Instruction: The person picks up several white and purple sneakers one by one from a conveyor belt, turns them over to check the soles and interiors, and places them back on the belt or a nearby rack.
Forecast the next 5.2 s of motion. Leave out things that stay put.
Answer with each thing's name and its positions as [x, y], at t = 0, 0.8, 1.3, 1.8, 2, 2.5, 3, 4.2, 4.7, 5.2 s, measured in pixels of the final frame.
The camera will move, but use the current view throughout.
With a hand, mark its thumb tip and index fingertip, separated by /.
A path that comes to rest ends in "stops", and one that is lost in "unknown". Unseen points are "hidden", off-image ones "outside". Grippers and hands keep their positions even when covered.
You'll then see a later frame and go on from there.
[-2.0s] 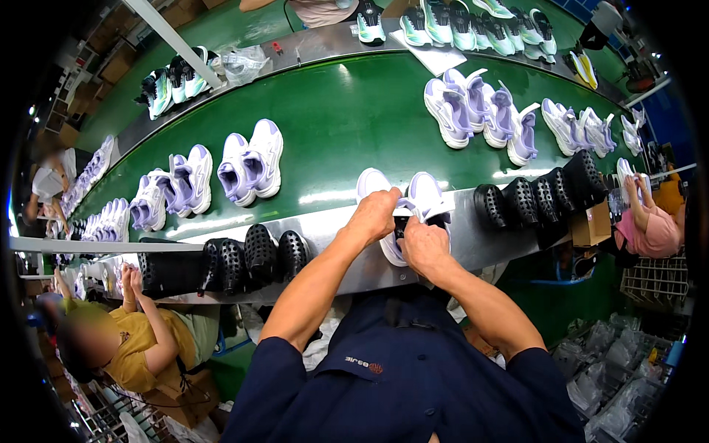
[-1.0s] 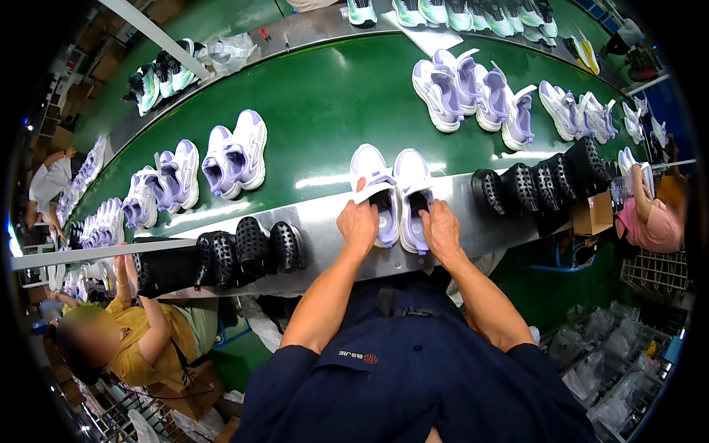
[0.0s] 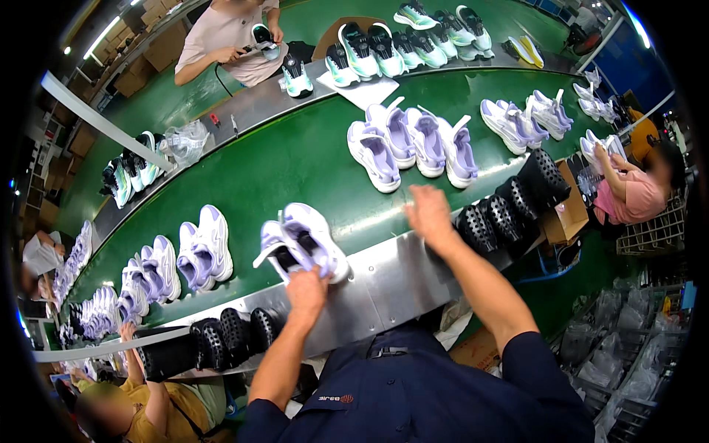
white and purple sneaker: [284, 253] [228, 241] stops
white and purple sneaker: [316, 240] [252, 224] stops
white and purple sneaker: [373, 156] [373, 156] [336, 240] [333, 290] [336, 290] [332, 288] [332, 288] [332, 288] [331, 280] [343, 277]
white and purple sneaker: [392, 134] [392, 134] [371, 225] [365, 263] [375, 261] [375, 257] [381, 246] [380, 270] [390, 259] [390, 259]
black perforated shoe insert: [285, 258] [219, 243] stops
black perforated shoe insert: hidden hidden hidden [522, 198] [526, 203] [482, 246] [397, 267] [387, 280] stops
black perforated shoe insert: hidden hidden hidden hidden hidden hidden [205, 344] [205, 344] [216, 356] [357, 326]
left hand: [331, 278]/[317, 270] [392, 221]/[388, 194] [347, 272]/[354, 252] [352, 260]/[345, 252] [360, 255]/[353, 251] [365, 248]/[356, 249] [391, 261]/[387, 244] [216, 368]/[212, 365] [231, 371]/[216, 376] [338, 307]/[339, 304]
right hand: [405, 210]/[411, 189] [420, 172]/[419, 147] [378, 246]/[388, 241] [438, 275]/[450, 259] [524, 223]/[544, 219] [486, 267]/[501, 265] [398, 276]/[405, 265] [396, 302]/[406, 296] [330, 324]/[333, 306] [371, 345]/[387, 316]

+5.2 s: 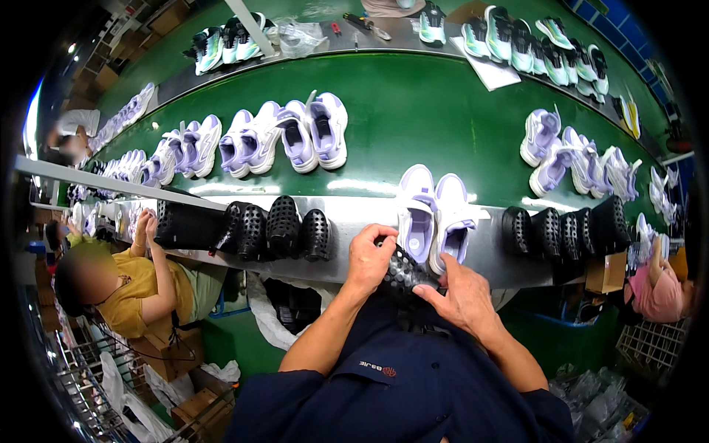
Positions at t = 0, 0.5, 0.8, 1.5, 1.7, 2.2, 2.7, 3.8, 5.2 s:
white and purple sneaker: [415, 213] [417, 207] [414, 207] [415, 214] [417, 223] [420, 222] [417, 225] [421, 223] [433, 253]
black perforated shoe insert: [403, 269] [430, 253] [429, 232] [421, 229] hidden hidden hidden hidden hidden
left hand: [397, 241]/[398, 238] [412, 221]/[401, 205] [428, 220]/[424, 212] [413, 235]/[405, 213] [399, 234]/[396, 223] [407, 237]/[408, 218] [408, 238]/[410, 220] [420, 246]/[429, 239] [385, 270]/[396, 238]
right hand: [415, 291]/[439, 271] [441, 272]/[459, 267] [428, 235]/[441, 233] [431, 217]/[433, 200] [431, 234]/[419, 226] [419, 230]/[410, 216] [430, 234]/[432, 216] [445, 228]/[447, 228] [450, 278]/[450, 272]

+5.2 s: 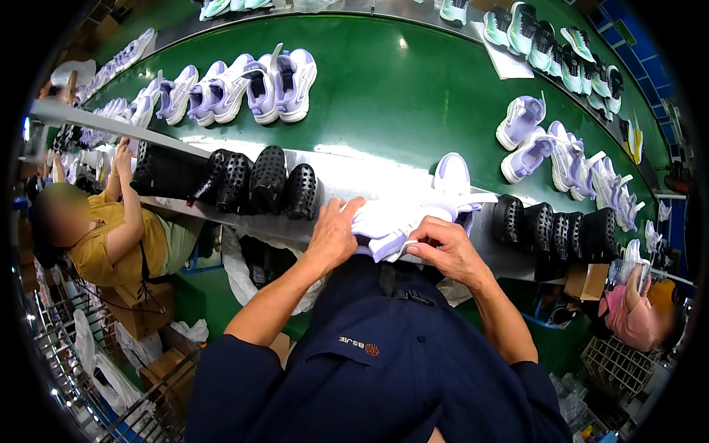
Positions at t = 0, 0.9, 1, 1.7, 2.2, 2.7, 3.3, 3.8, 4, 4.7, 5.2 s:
white and purple sneaker: [397, 221] [383, 235] [381, 238] [369, 181] stops
white and purple sneaker: [454, 190] [454, 190] [454, 190] [454, 190] [454, 190] [451, 213] [449, 205] [434, 198] [431, 197] [426, 211] [420, 202]
left hand: [344, 233]/[360, 200] [357, 226]/[390, 202] [355, 228]/[388, 202] [370, 207]/[361, 187] [374, 207]/[379, 198] [432, 211]/[432, 206] [450, 226]/[432, 224] [430, 223]/[417, 224] [426, 221]/[410, 224] [411, 220]/[407, 226] [417, 226]/[409, 225]
right hand: [409, 250]/[410, 244] [390, 239]/[396, 239] [388, 241]/[397, 240] [379, 218]/[392, 216] [403, 227]/[409, 226] [446, 223]/[451, 209] [429, 231]/[432, 231] [420, 228]/[423, 230] [416, 228]/[419, 228] [436, 219]/[433, 227] [420, 225]/[419, 231]

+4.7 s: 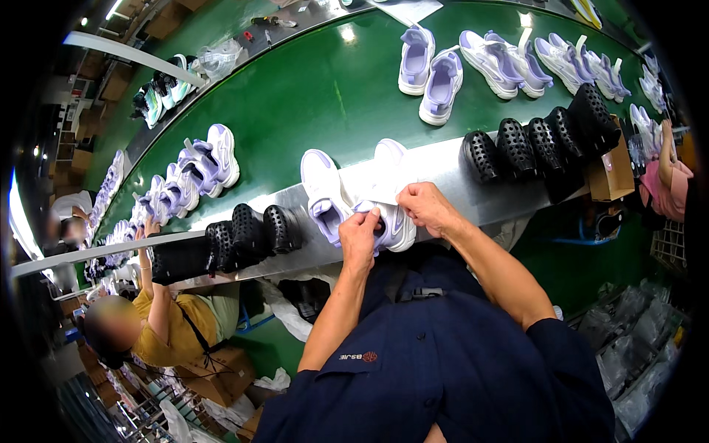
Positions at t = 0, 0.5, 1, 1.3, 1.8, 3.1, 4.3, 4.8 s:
white and purple sneaker: [327, 196] [327, 196] [327, 196] [325, 194] [308, 162] [237, 153] stops
white and purple sneaker: [389, 195] [384, 188] [382, 189] [369, 183] [341, 149] [262, 137] stops
white and purple sneaker: [415, 60] [415, 60] [415, 60] [415, 60] [415, 60] [362, 203] [353, 190] [353, 190]
white and purple sneaker: [441, 87] [441, 87] [441, 87] [441, 87] [421, 77] [396, 176] [406, 159] [415, 161]
black perforated shoe insert: hidden hidden hidden hidden [558, 128] [567, 134] [429, 178] [424, 175]
left hand: [377, 210]/[380, 216] [385, 213]/[380, 215] [378, 217]/[374, 205] [346, 243]/[350, 226] [349, 193]/[336, 185] [382, 189]/[369, 158] [422, 169]/[421, 153] [415, 193]/[400, 168]
right hand: [396, 198]/[399, 207] [395, 209]/[399, 215] [391, 216]/[401, 210] [381, 200]/[388, 197] [408, 126]/[411, 91] [556, 165]/[575, 164] [421, 195]/[436, 186] [433, 182]/[443, 173]

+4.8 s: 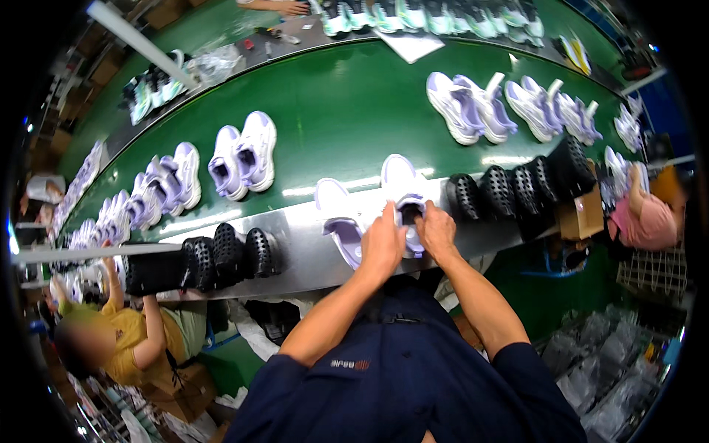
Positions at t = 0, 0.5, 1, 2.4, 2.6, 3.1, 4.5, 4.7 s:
white and purple sneaker: [342, 221] [355, 216] [342, 220] [347, 211] [347, 213] [343, 220] [277, 145] [269, 152]
white and purple sneaker: [405, 199] [395, 218] [389, 213] [389, 213] [389, 213] [389, 213] [313, 139] [301, 141]
white and purple sneaker: [453, 109] [453, 109] [453, 109] [453, 109] [453, 109] [453, 109] [425, 112] [427, 117]
white and purple sneaker: [486, 109] [486, 109] [486, 109] [486, 109] [486, 109] [486, 109] [457, 108] [457, 111]
black perforated shoe insert: [410, 213] [404, 227] hidden hidden hidden hidden [307, 139] [294, 137]
black perforated shoe insert: hidden [182, 271] [188, 264] [366, 230] [345, 230] [346, 231] [273, 151] [262, 152]
left hand: [403, 230]/[390, 205] [341, 244]/[332, 228] [193, 287]/[178, 284] [354, 217]/[353, 210] [333, 212]/[343, 203] [344, 241]/[328, 209] [302, 186]/[301, 162] [280, 201]/[271, 181]
right hand: [417, 220]/[428, 212] [415, 239]/[429, 235] [354, 264]/[364, 264] [378, 245]/[392, 242] [346, 249]/[353, 238] [357, 237]/[370, 221] [467, 131]/[476, 123] [450, 133]/[466, 125]

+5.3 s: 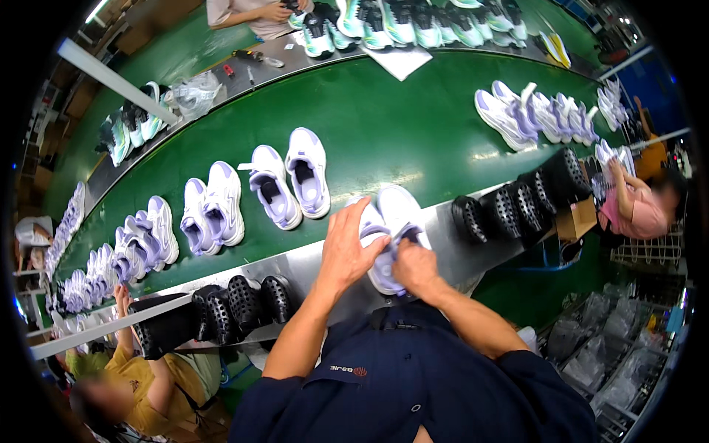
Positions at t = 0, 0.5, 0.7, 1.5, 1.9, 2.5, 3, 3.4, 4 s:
white and purple sneaker: [377, 249] [362, 246] stops
white and purple sneaker: [404, 225] [407, 243] [407, 244] [405, 244] [418, 229] [417, 213] [405, 237] stops
black perforated shoe insert: [538, 194] [538, 194] [537, 189] [426, 259] [422, 240] [419, 221] [414, 247] hidden hidden
black perforated shoe insert: hidden hidden hidden hidden hidden [204, 311] [204, 311] [205, 315] [367, 300]
left hand: [385, 240]/[366, 199] [393, 240]/[387, 235] [390, 239]/[383, 235] [398, 241]/[400, 240] [418, 254]/[400, 214] [413, 264]/[395, 249] [313, 309]/[304, 300] [209, 338]/[195, 336] [346, 305]/[318, 287]
right hand: [398, 261]/[403, 250] [544, 212]/[560, 211] [537, 204]/[554, 205] [442, 275]/[458, 276] [432, 258]/[442, 240] [426, 227]/[432, 218] [437, 276]/[440, 257] [388, 305]/[389, 293] [369, 308]/[360, 303]

